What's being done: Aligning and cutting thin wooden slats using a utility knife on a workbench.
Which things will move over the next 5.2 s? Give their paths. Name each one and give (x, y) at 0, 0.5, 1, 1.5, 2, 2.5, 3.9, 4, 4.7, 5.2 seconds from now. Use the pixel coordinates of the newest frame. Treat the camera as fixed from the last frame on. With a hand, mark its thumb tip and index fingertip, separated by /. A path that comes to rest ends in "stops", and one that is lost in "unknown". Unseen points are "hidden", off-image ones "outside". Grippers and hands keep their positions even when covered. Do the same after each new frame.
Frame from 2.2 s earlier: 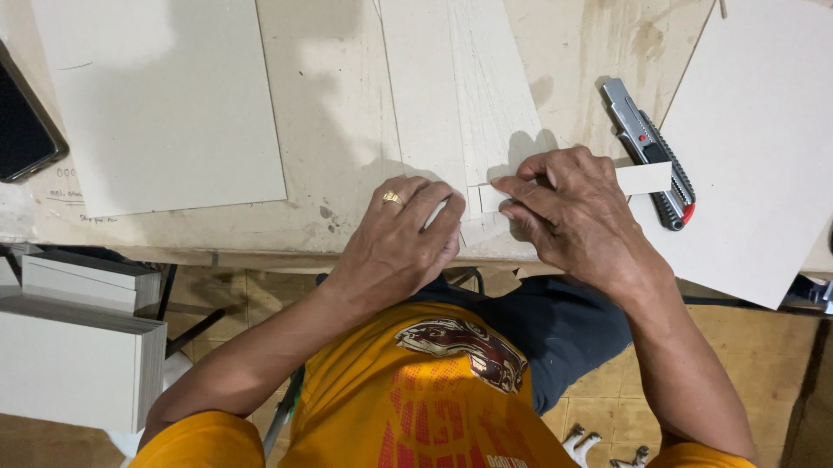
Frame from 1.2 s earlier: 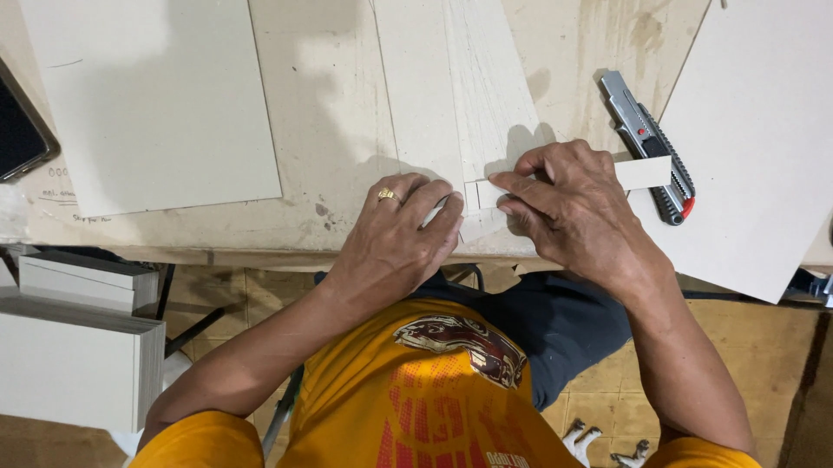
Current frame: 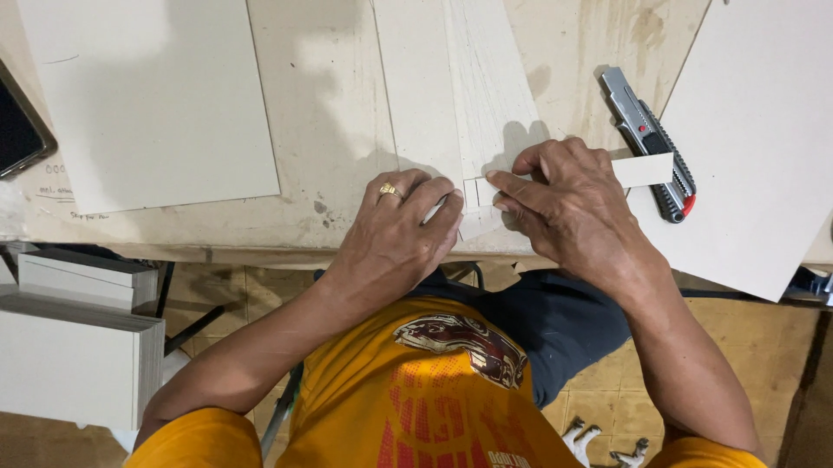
short narrow gauge strip with pen line: (569, 181) (567, 181) (592, 159) outside outside outside outside stops
wide pale straightedge slat: (418, 92) (418, 92) (415, 67) (417, 52) (418, 57) (412, 49) (412, 50) (412, 51) (413, 57) (414, 61)
left hand: (450, 217)/(456, 197) (449, 218)/(456, 199) (436, 186)/(435, 174) (456, 202)/(456, 46) (459, 214)/(458, 50) (457, 205)/(454, 40) (452, 211)/(452, 34) (452, 212)/(452, 33) (455, 216)/(454, 42) (458, 224)/(454, 39)
right hand: (504, 206)/(486, 175) (503, 207)/(486, 175) (525, 189)/(517, 150) outside outside outside outside outside outside outside

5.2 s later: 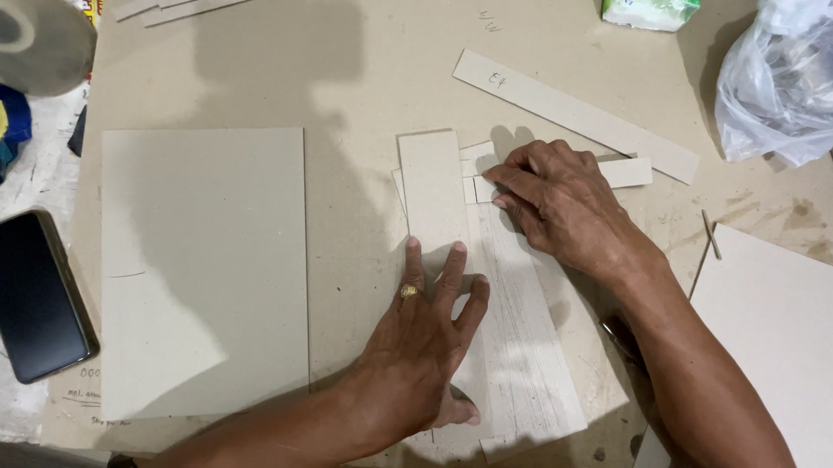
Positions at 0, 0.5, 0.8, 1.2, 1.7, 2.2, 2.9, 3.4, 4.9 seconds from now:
short narrow gauge strip with pen line: (558, 181) (558, 182) (574, 186) (593, 387) (586, 410) stops
wide pale straightedge slat: (441, 277) (441, 277) (440, 277) (436, 301) (444, 303) stops
left hand: (475, 428)/(482, 283) (476, 427)/(483, 283) (479, 419)/(479, 279) (460, 420)/(476, 279) (469, 421)/(477, 281) (489, 408)/(476, 280) (491, 388)/(474, 288) (491, 388)/(476, 286) (487, 421)/(475, 291)
right hand: (503, 204)/(487, 172) (502, 206)/(485, 173) (514, 203)/(499, 182) (541, 411)/(524, 371) (528, 430)/(510, 392) stops

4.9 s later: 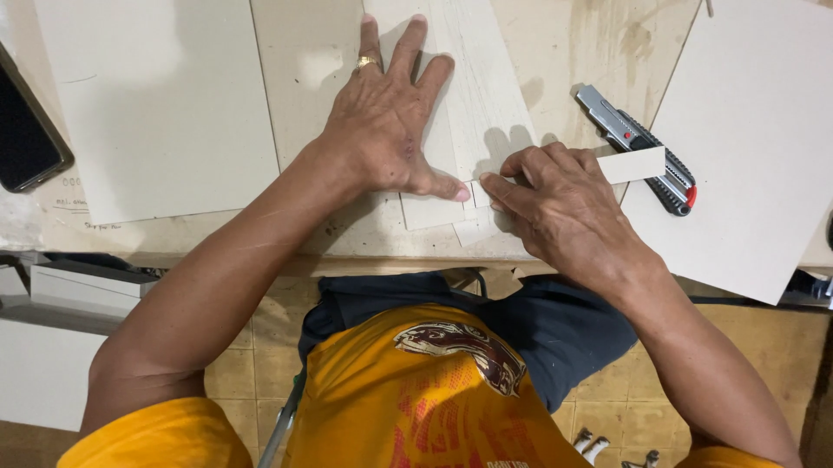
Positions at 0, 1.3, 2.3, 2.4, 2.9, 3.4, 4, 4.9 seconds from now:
short narrow gauge strip with pen line: (564, 178) outside outside outside outside outside (550, 173) (560, 178)
wide pale straightedge slat: (410, 86) (416, 82) (410, 75) (408, 70) (409, 72) (408, 66) (412, 72) (411, 80)
left hand: (463, 204)/(445, 73) (473, 209)/(446, 45) (469, 207)/(444, 40) (466, 207)/(440, 33) stops
right hand: (506, 210)/(485, 177) outside outside outside outside (502, 32)/outside (499, 209)/(483, 175) (502, 211)/(484, 178)

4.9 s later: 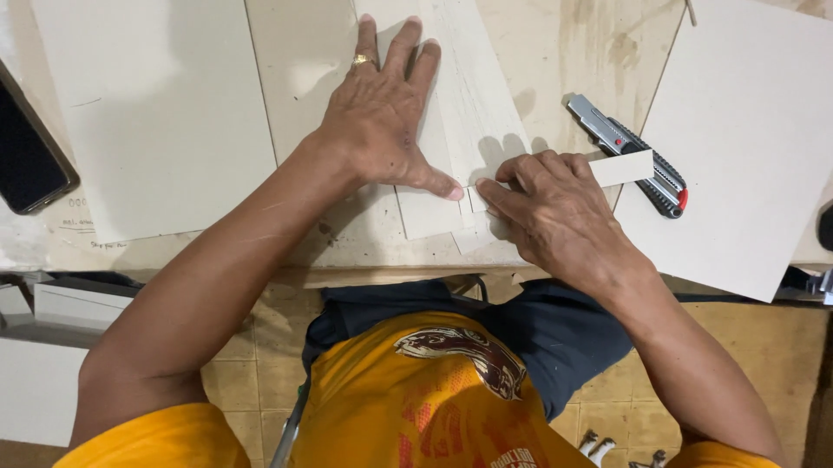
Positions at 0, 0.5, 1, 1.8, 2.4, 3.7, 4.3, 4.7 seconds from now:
short narrow gauge strip with pen line: (556, 183) (556, 183) (557, 184) (557, 183) (700, 81) (700, 72) stops
silver, black and red utility knife: (629, 153) (629, 153) (629, 153) (629, 153) (629, 153) (457, 22) (446, 9) (437, 2)
wide pale straightedge slat: (406, 91) (406, 89) (405, 90) (403, 90) (403, 77) stops
left hand: (459, 202)/(432, 43) (457, 204)/(433, 42) (460, 210)/(435, 45) (459, 212)/(433, 43) (444, 184)/(435, 37) (438, 168)/(412, 24) (437, 175)/(407, 18) (435, 184)/(407, 22)
right hand: (500, 216)/(481, 185) (497, 214)/(482, 183) (497, 215)/(484, 186) (499, 216)/(484, 188) (638, 75)/(642, 36) (455, 25)/outside (439, 11)/outside (421, 5)/outside

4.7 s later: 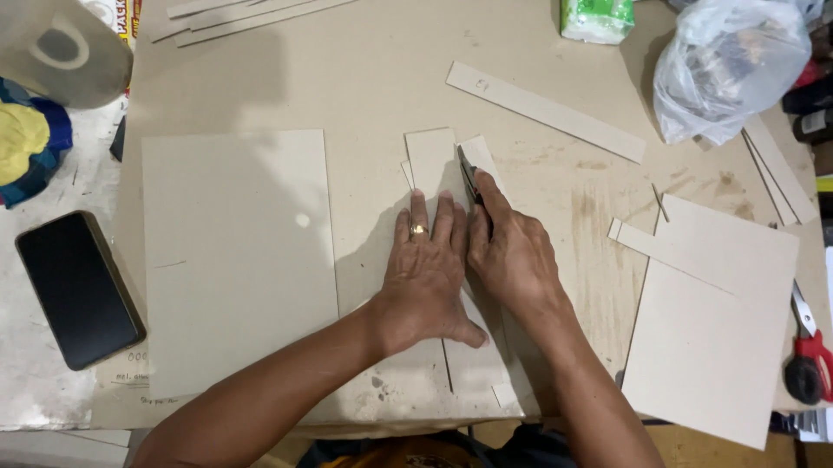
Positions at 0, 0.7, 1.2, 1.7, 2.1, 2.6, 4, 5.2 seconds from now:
silver, black and red utility knife: (476, 195) (512, 389) (518, 437) (521, 268) (484, 196) (476, 196) (568, 415) (473, 197)
right hand: (478, 215)/(479, 176) (508, 428)/(517, 372) outside/(523, 426) (521, 297)/(531, 258) (490, 216)/(490, 178) (483, 213)/(479, 176) (570, 460)/(584, 406) (470, 213)/(468, 173)

